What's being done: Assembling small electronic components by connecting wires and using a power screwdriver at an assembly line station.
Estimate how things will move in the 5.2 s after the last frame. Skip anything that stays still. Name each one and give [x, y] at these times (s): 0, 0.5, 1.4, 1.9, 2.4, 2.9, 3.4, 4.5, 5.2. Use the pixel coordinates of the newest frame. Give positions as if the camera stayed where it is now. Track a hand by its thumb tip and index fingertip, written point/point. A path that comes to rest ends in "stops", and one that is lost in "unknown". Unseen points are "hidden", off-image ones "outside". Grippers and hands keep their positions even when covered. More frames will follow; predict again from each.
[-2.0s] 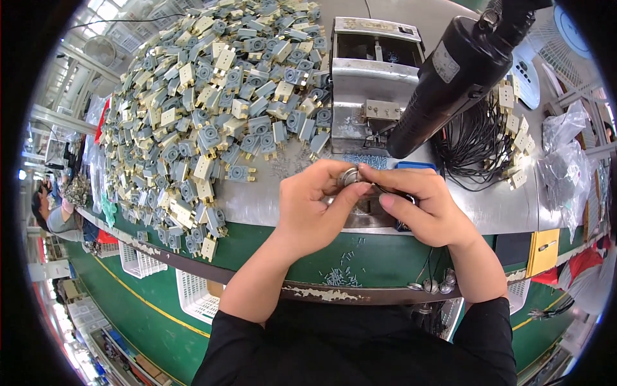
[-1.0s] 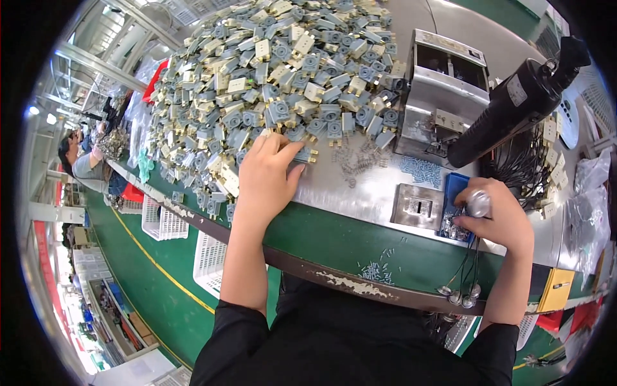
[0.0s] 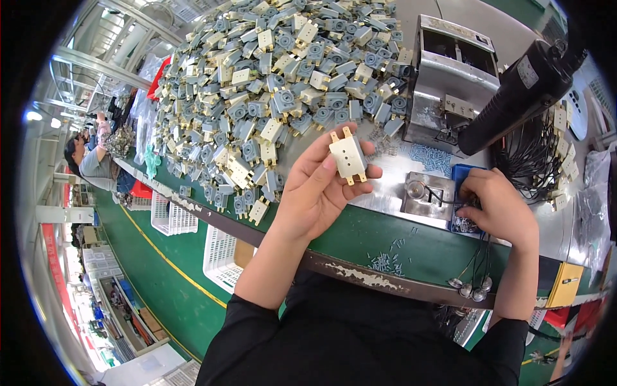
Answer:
round metal sensor cap with black wire: [415, 189] [430, 189] [408, 203] [499, 135] [489, 175] [483, 177] [484, 175] [468, 180] [431, 181]
grey and cream switch housing: [348, 156] [378, 192] [367, 204] [436, 199] [429, 197] stops
left hand: [329, 153]/[348, 122] [374, 205]/[371, 160] [364, 215]/[373, 191] [423, 205]/[442, 182] [424, 203]/[435, 185] [394, 161]/[393, 149] [398, 174]/[398, 164] [429, 209]/[431, 192] [429, 212]/[433, 176]
right hand: [467, 211]/[471, 201] [466, 209]/[464, 191] [470, 211]/[468, 201] [481, 180]/[482, 178] [490, 195]/[489, 190] [493, 205]/[481, 196] [495, 201]/[483, 195] [490, 198]/[479, 189] [459, 193]/[449, 186]

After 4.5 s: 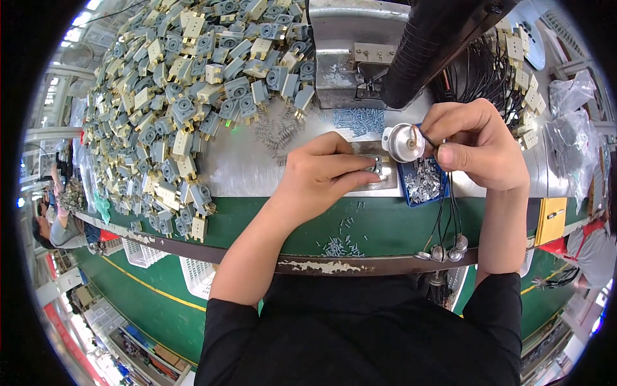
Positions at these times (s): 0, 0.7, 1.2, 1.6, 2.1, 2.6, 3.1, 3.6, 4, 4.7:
round metal sensor cap with black wire: [405, 142] [363, 149] [368, 162] [371, 166] stops
black electric screwdriver: [434, 41] [434, 41] [434, 41] [434, 41] [434, 41] [434, 41] [434, 41] [434, 41] [446, 26] outside
left hand: [370, 179]/[368, 160] [371, 183]/[366, 142] [370, 175]/[369, 146] [375, 177]/[374, 152] [375, 182]/[375, 155] [374, 179]/[375, 154] [373, 179]/[372, 153] [374, 179]/[378, 158] stops
right hand: [439, 160]/[423, 149] [398, 158]/[386, 151] [406, 155]/[400, 145] [404, 161]/[398, 156] [404, 156]/[396, 152] [399, 151]/[391, 141] [395, 161]/[389, 143] [407, 150]/[423, 140] [561, 55]/outside unknown

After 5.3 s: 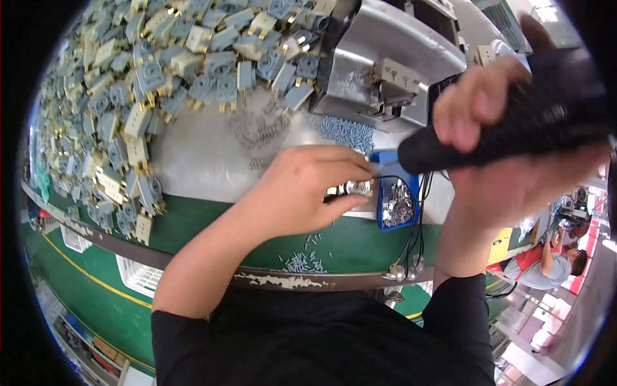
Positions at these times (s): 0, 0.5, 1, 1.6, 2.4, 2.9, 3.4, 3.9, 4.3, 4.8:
black electric screwdriver: [516, 121] [491, 185] [485, 201] [519, 188] [509, 60] [517, 62] [510, 141] [472, 171] [469, 176] [472, 193]
right hand: [612, 216]/[501, 3] [569, 286]/[506, 85] [550, 288]/[511, 111] [586, 279]/[555, 65] [588, 124]/[515, 1] unknown

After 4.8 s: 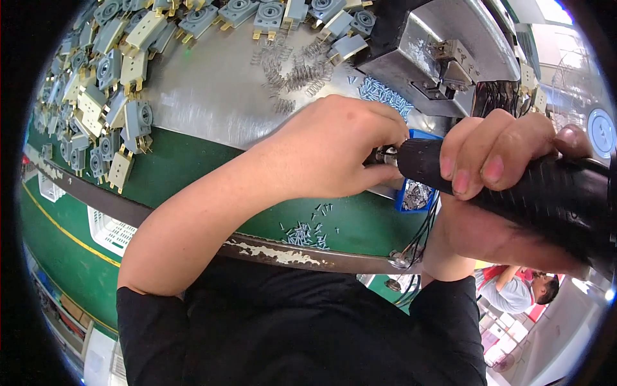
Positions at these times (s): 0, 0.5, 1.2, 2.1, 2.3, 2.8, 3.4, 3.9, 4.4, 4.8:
round metal sensor cap with black wire: [388, 156] [380, 156] [386, 156] [394, 168] [393, 168] [488, 230] hidden hidden hidden hidden
grey and cream switch housing: [378, 157] [378, 157] [378, 157] [377, 164] [377, 165] [476, 230] [545, 148] hidden hidden hidden
black electric screwdriver: [525, 188] [535, 194] [574, 140] [557, 97] stops
round metal sensor cap with black wire: hidden hidden hidden hidden hidden hidden hidden hidden [445, 283] [459, 291]
left hand: [392, 176]/[396, 148] [390, 177]/[393, 149] [380, 176]/[407, 139] [381, 181]/[393, 150] [386, 187]/[401, 155] [398, 257]/[412, 190] [371, 252]/[381, 234] [384, 255]/[398, 243] [427, 268]/[448, 257] [418, 256]/[429, 248]
right hand: [575, 242]/[517, 33] [565, 308]/[562, 88] [606, 190]/[552, 69] [401, 197]/[416, 157] [398, 188]/[413, 155] [458, 254]/[489, 189] [542, 147]/[543, 156] [441, 186]/[441, 186] [439, 231]/[433, 218] [434, 234]/[427, 233]

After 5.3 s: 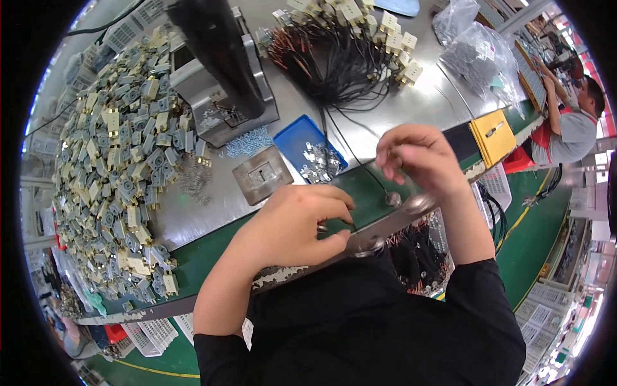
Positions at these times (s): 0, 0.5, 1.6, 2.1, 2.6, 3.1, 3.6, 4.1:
round metal sensor cap with black wire: [362, 245] [238, 203] [236, 179] [250, 191] [266, 205] [252, 198] [236, 174] [243, 179]
round metal sensor cap with black wire: [418, 205] [372, 219] hidden hidden hidden hidden hidden hidden
left hand: [337, 237]/[343, 221] [257, 208]/[248, 188] [240, 183]/[250, 169] [255, 208]/[260, 185] [279, 215]/[274, 206] [241, 210]/[255, 188] [243, 175]/[245, 162] [244, 184]/[238, 160]
right hand: [400, 146]/[375, 146] [267, 159]/[260, 149] [265, 180]/[249, 168] [263, 196]/[263, 181] [264, 210]/[285, 188] [258, 182]/[246, 171] [271, 178]/[236, 162] [276, 179]/[234, 158]

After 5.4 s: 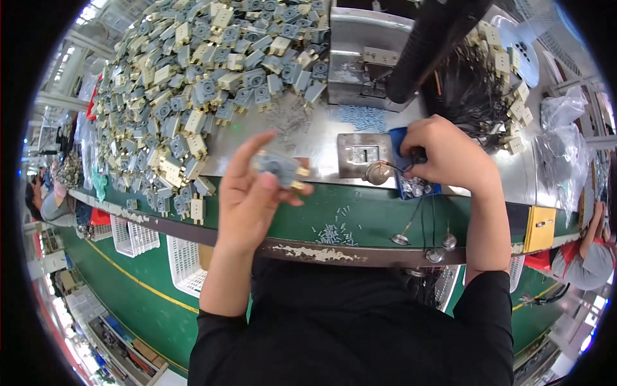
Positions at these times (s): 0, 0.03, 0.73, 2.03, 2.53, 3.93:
round metal sensor cap with black wire: [378, 173] [378, 172] [368, 179] [438, 147] [475, 118] [420, 151]
grey and cream switch housing: [280, 170] [288, 169] [286, 168] [369, 158] stops
left hand: [270, 175]/[266, 134] [283, 175]/[278, 133] [299, 175]/[294, 153] [372, 171]/[374, 148] [265, 133]/[264, 121] [354, 125]/[353, 106]
right hand: [416, 170]/[412, 153] [416, 170]/[412, 154] [415, 176]/[413, 167] [425, 154]/[425, 145] [428, 140]/[424, 136] [442, 166]/[434, 156]

